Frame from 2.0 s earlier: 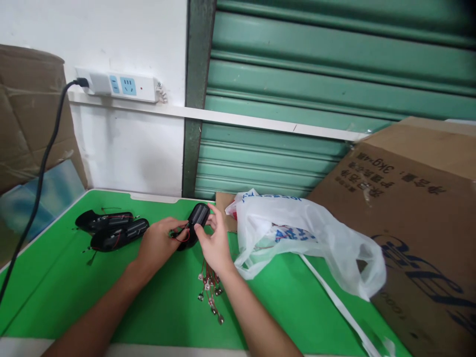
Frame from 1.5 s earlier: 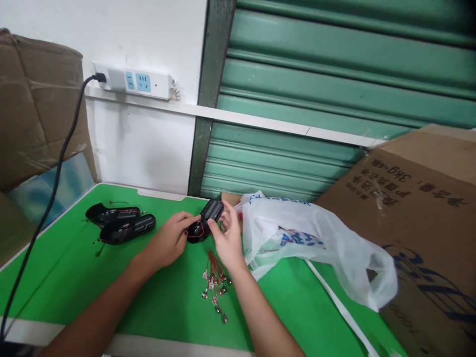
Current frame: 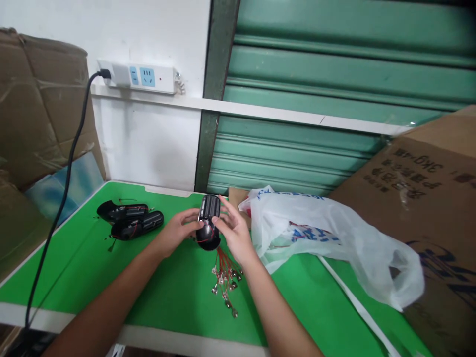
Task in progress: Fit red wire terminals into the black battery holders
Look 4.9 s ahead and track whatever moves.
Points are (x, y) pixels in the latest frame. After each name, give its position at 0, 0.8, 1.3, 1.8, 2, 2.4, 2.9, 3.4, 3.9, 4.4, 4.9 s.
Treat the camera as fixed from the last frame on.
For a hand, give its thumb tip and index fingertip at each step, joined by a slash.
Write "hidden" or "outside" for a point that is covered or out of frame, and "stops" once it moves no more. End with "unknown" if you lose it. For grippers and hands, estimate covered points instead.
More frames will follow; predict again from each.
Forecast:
black battery holder: (209, 221) (195, 213) (195, 221) (198, 225) (199, 228) (200, 230) stops
red wire with metal terminal: hidden hidden (233, 242) (218, 219) (223, 214) (215, 220) (211, 222) (209, 230) (208, 231) stops
left hand: (208, 223)/(209, 215) (197, 219)/(196, 212) (193, 220)/(195, 211) (196, 222)/(200, 217) (196, 224)/(201, 219) (197, 226)/(204, 221) (198, 227)/(204, 223) (198, 228)/(202, 225) (199, 228)/(199, 229) (197, 228)/(200, 229) (195, 225)/(197, 227)
right hand: (213, 218)/(218, 198) (238, 233)/(235, 240) (237, 243)/(234, 248) (220, 220)/(215, 216) (218, 218)/(217, 219) (210, 224)/(209, 224) (209, 225)/(205, 227) (209, 229)/(205, 233) stops

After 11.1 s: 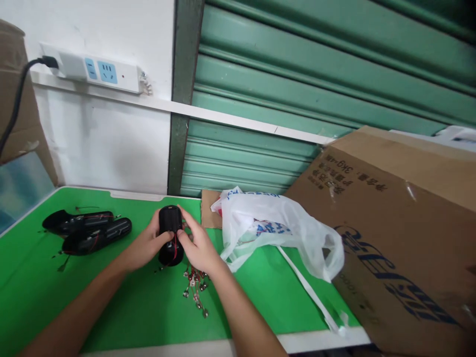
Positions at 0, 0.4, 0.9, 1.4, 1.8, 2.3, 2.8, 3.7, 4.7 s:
left hand: (175, 231)/(175, 212) (177, 225)/(173, 203) (177, 227)/(174, 207) stops
right hand: (179, 231)/(174, 205) (180, 228)/(183, 200) (178, 227)/(180, 201) stops

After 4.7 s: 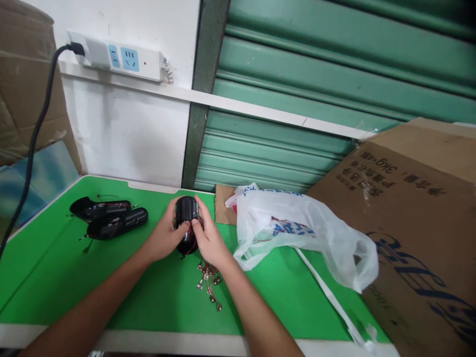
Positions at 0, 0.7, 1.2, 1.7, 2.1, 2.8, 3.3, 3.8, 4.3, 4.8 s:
black battery holder: (187, 223) (188, 223) (188, 221) (187, 222) (188, 222) (192, 221) (196, 215) (195, 219) (189, 227) (190, 228)
left hand: (193, 221)/(189, 199) (195, 222)/(189, 199) (195, 220)/(189, 201) (193, 221)/(186, 203) (192, 223)/(186, 204) (192, 224)/(188, 196) (193, 219)/(191, 219) (183, 215)/(186, 202) (189, 211)/(200, 216) (191, 221)/(196, 209)
right hand: (194, 220)/(195, 196) (194, 220)/(196, 195) (195, 219)/(196, 195) (194, 219)/(196, 197) (194, 220)/(195, 198) (197, 217)/(201, 194) (200, 214)/(205, 199) (200, 215)/(201, 199) (195, 223)/(198, 212) (196, 216)/(194, 213)

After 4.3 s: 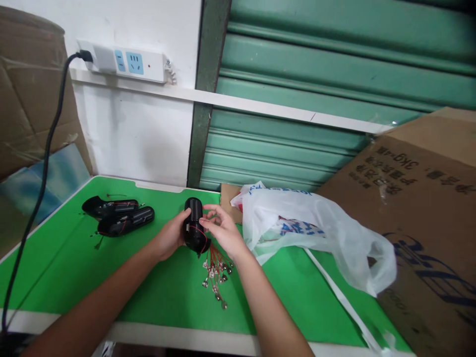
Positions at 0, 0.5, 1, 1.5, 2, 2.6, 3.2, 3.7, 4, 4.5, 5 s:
black battery holder: (194, 225) (195, 226) (199, 226) (196, 219) (183, 212) (188, 216) (188, 216) (189, 216) (187, 216) (189, 216) (185, 212)
red wire with metal terminal: hidden hidden hidden hidden hidden (224, 250) (214, 238) (195, 221) (193, 222) (191, 223) hidden
left hand: (194, 209)/(205, 214) (196, 219)/(201, 208) (202, 221)/(201, 201) (192, 210)/(200, 196) (173, 198)/(189, 196) (181, 200)/(189, 198) (180, 202)/(194, 201) (184, 199)/(198, 206) (184, 200)/(195, 206) (187, 203)/(193, 207) (177, 196)/(192, 202)
right hand: (199, 221)/(203, 210) (200, 214)/(199, 211) (204, 212)/(201, 210) (211, 205)/(205, 206) (221, 218)/(217, 229) (232, 250)/(228, 253) (219, 235)/(216, 238) (202, 217)/(201, 222) (194, 224)/(195, 223) (193, 227)/(195, 228) (208, 212)/(208, 212)

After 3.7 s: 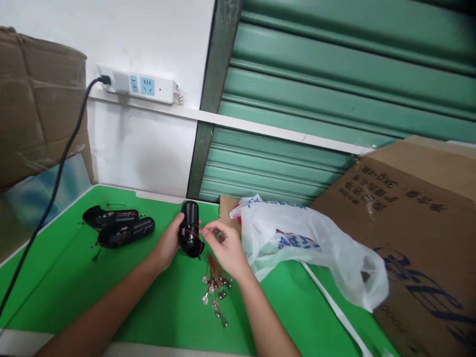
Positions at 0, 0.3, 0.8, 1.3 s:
right hand: (204, 229)/(203, 234) (196, 236)/(197, 235) (194, 239)/(197, 240) (210, 224)/(209, 224)

